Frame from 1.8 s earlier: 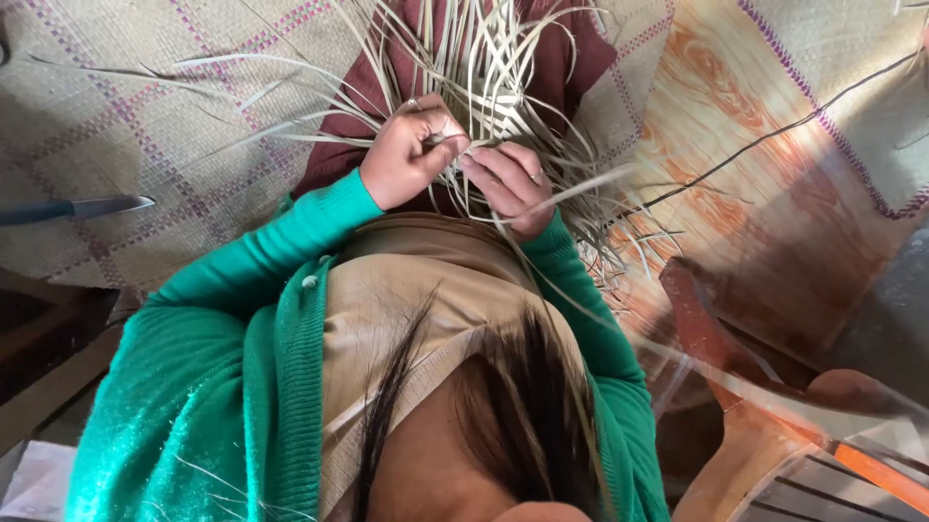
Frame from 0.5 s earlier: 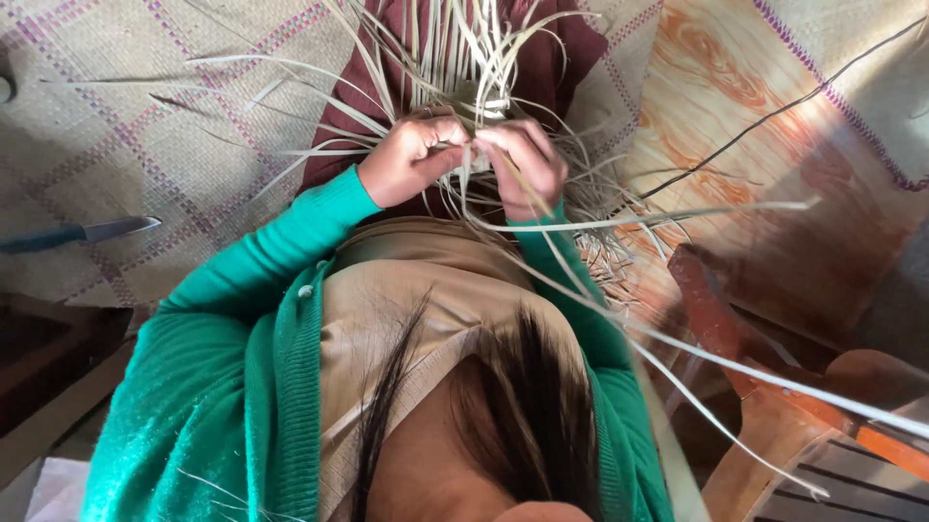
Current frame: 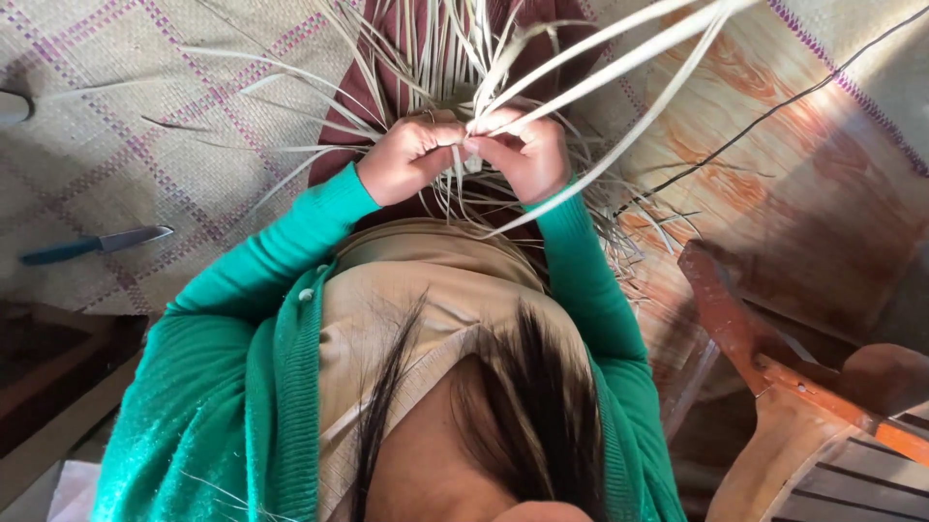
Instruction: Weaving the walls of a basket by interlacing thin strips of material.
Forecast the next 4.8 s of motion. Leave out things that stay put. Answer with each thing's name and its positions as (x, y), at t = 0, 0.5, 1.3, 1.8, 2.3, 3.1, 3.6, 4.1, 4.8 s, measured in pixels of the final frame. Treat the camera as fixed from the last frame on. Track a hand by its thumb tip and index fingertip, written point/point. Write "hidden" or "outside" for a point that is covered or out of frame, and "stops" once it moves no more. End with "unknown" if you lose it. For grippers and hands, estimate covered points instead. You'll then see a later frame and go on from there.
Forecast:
partly woven basket with loose pale strips: (464, 128) (470, 127) (468, 127) (476, 89) (465, 48) (459, 57) (538, 160) (479, 42) (451, 47)
left hand: (458, 152)/(470, 162) (462, 131)/(467, 147) (466, 141)/(475, 144) (488, 86)/(496, 78) (455, 51)/(465, 29) (476, 72)/(467, 63) (565, 164)/(563, 152) outside (438, 40)/(427, 9)
right hand: (469, 141)/(474, 134) (480, 147)/(475, 147) (477, 153)/(489, 144) (438, 179)/(466, 122) (711, 101)/(723, 79) (478, 71)/(475, 62) (534, 168)/(537, 169) (520, 66)/(512, 44) (471, 56)/(466, 35)

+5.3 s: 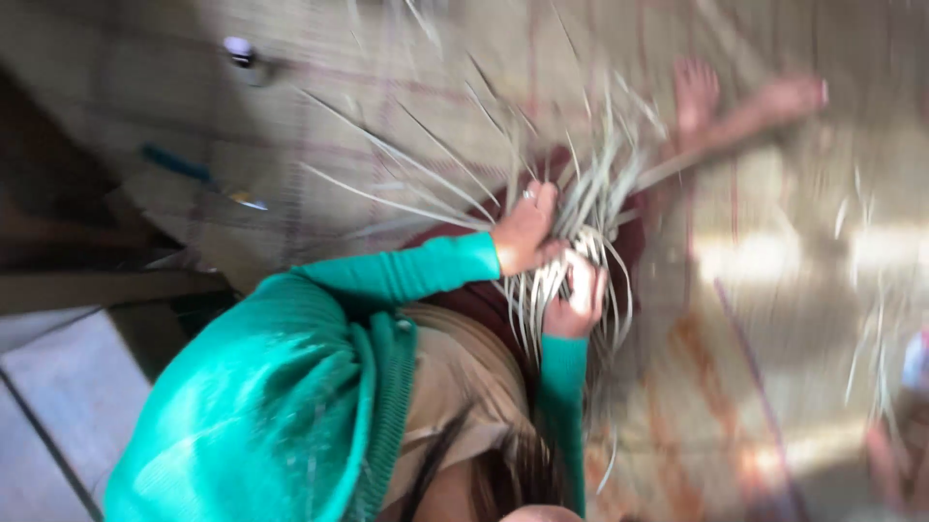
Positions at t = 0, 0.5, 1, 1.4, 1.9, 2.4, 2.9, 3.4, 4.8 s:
partly woven basket with loose pale strips: (569, 249) (552, 256) (577, 266) (579, 247) (585, 254) (581, 253) (578, 256) (580, 253) (586, 264)
left hand: (567, 244)/(552, 206) (556, 266)/(549, 255) (569, 267)/(556, 258) (563, 244)/(563, 250) (570, 260)/(578, 256) (561, 261)/(566, 262) (572, 266)/(566, 266) (564, 259)/(562, 258) (568, 273)/(570, 270)
right hand: (553, 265)/(564, 254) (545, 280)/(559, 286) (545, 280)/(574, 267) (567, 266)/(594, 254) (578, 267)/(586, 259) (571, 278)/(578, 268) (587, 250)/(592, 243) (571, 277)/(578, 267) (583, 279)/(592, 279)

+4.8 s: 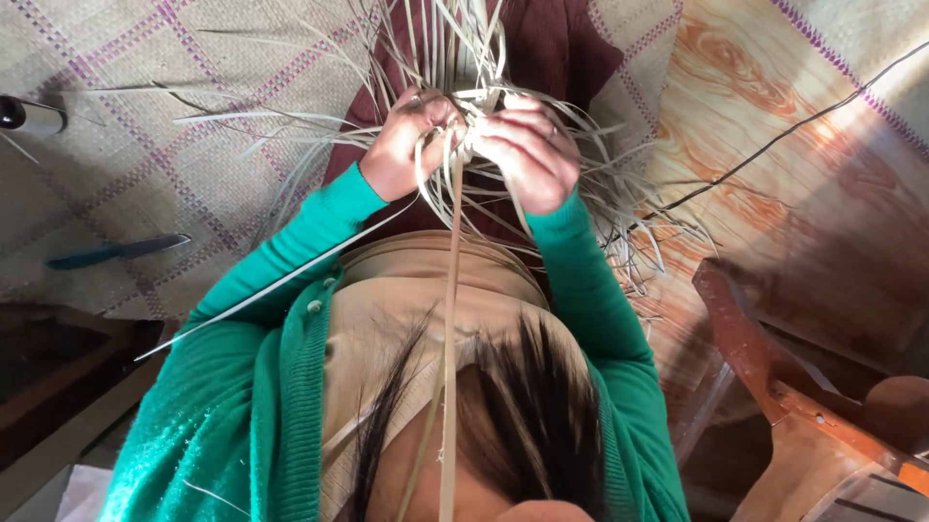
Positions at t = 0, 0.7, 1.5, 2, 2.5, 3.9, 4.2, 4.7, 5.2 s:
left hand: (459, 137)/(460, 133) (467, 124)/(452, 137) (458, 87)/(465, 105) (486, 87)/(476, 113) (488, 106)/(498, 108) (171, 77)/(192, 58) (441, 118)/(438, 99) (456, 146)/(463, 138) (458, 151)/(455, 158)
right hand: (467, 140)/(474, 135) (529, 34)/(547, 43) (596, 195)/(613, 207) (582, 183)/(576, 161) (470, 172)/(467, 165) (474, 109)/(474, 95) (472, 115)/(474, 97) (468, 123)/(468, 120) (457, 146)/(458, 144)

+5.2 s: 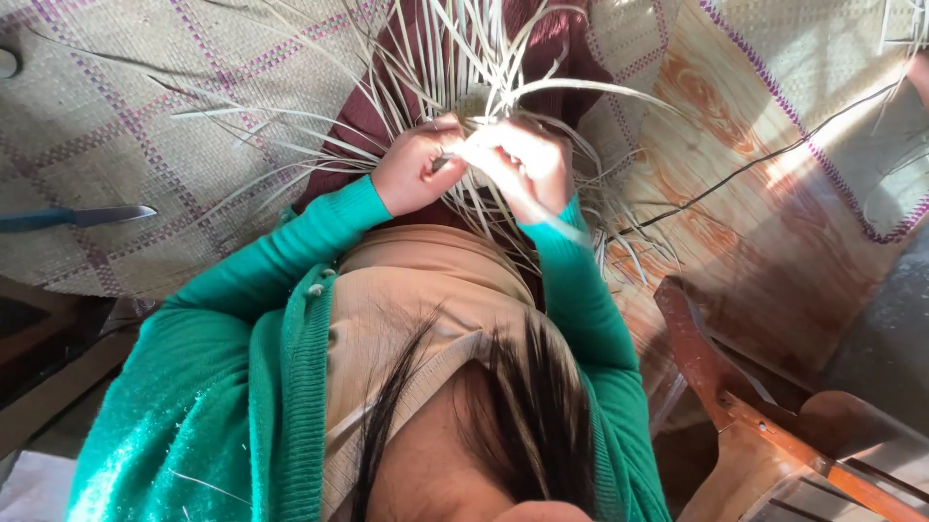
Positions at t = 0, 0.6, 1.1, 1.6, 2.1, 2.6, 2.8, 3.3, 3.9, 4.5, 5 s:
left hand: (464, 160)/(460, 166) (463, 155)/(457, 165) (475, 154)/(470, 162) (475, 159)/(474, 164) (473, 157)/(464, 171) (478, 152)/(465, 171) (487, 155)/(472, 162) (480, 154)/(490, 136) (469, 146)/(486, 132) (491, 151)/(478, 164) (495, 154)/(481, 147)
right hand: (470, 154)/(470, 153) (497, 187)/(481, 188) (498, 157)/(483, 158) (493, 141)/(492, 124) (470, 186)/(480, 187) (486, 176)/(498, 182) (503, 155)/(498, 162) (515, 134)/(511, 109) (516, 170)/(520, 158) (676, 150)/(798, 115) (491, 157)/(494, 150)

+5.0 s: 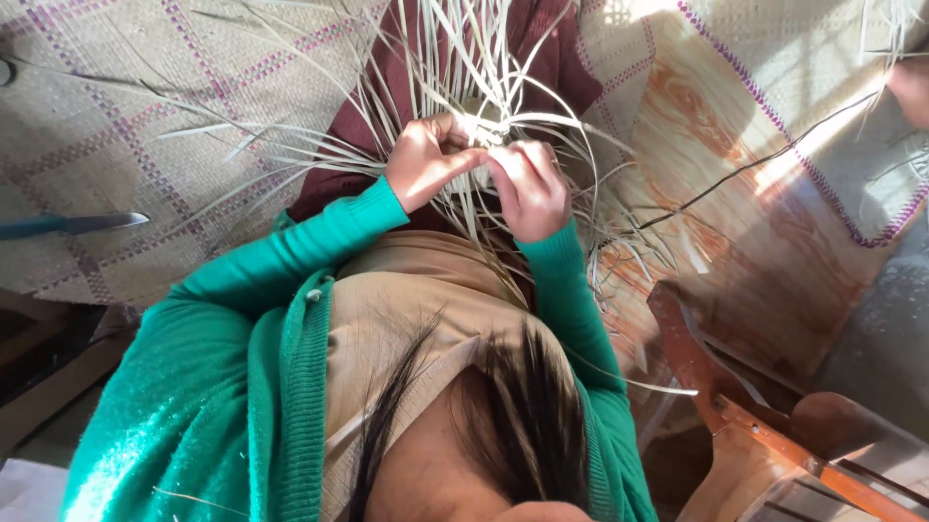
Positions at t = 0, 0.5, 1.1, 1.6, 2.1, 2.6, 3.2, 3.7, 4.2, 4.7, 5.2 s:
partly woven basket with loose pale strips: (476, 130) (477, 135) (455, 149) (462, 150) (460, 157) (464, 136) (479, 118) stops
left hand: (488, 157)/(475, 151) (479, 153)/(485, 151) (422, 60)/(389, 2) (450, 157)/(466, 137) (182, 25)/(131, 32) (472, 146)/(459, 148) (481, 124)/(463, 123) (469, 119)/(462, 120) (470, 130)/(464, 129) (471, 137)/(479, 126) (466, 140)/(472, 135)
right hand: (485, 160)/(488, 152) (505, 149)/(499, 156) (475, 170)/(473, 157) (457, 175)/(475, 153) (457, 174)/(471, 150) (454, 181)/(476, 141) (451, 160)/(490, 126) (489, 151)/(504, 135) (481, 164)/(506, 138) (478, 141)/(480, 121) (471, 163)/(472, 148)

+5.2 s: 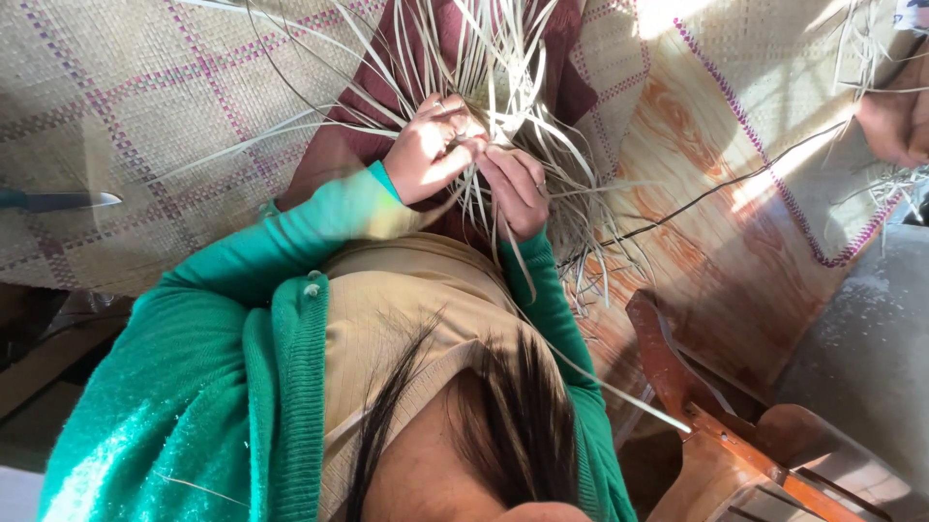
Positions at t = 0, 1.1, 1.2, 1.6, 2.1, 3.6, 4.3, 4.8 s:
partly woven basket with loose pale strips: (491, 130) (492, 132) (491, 132) (505, 122) (511, 116) (527, 124) (517, 133) (509, 136)
left hand: (473, 147)/(480, 142) (485, 143)/(482, 149) (484, 146)/(479, 148) (503, 152)/(495, 150) (510, 136)/(502, 145) (528, 144)/(520, 141) (519, 150)/(498, 150) (495, 145)/(505, 144)
right hand: (476, 170)/(479, 156) (488, 161)/(485, 163) (496, 167)/(490, 169) (514, 137)/(511, 142) (753, 250)/(776, 131) (537, 159)/(535, 155) (465, 189)/(459, 180) (501, 169)/(507, 154)

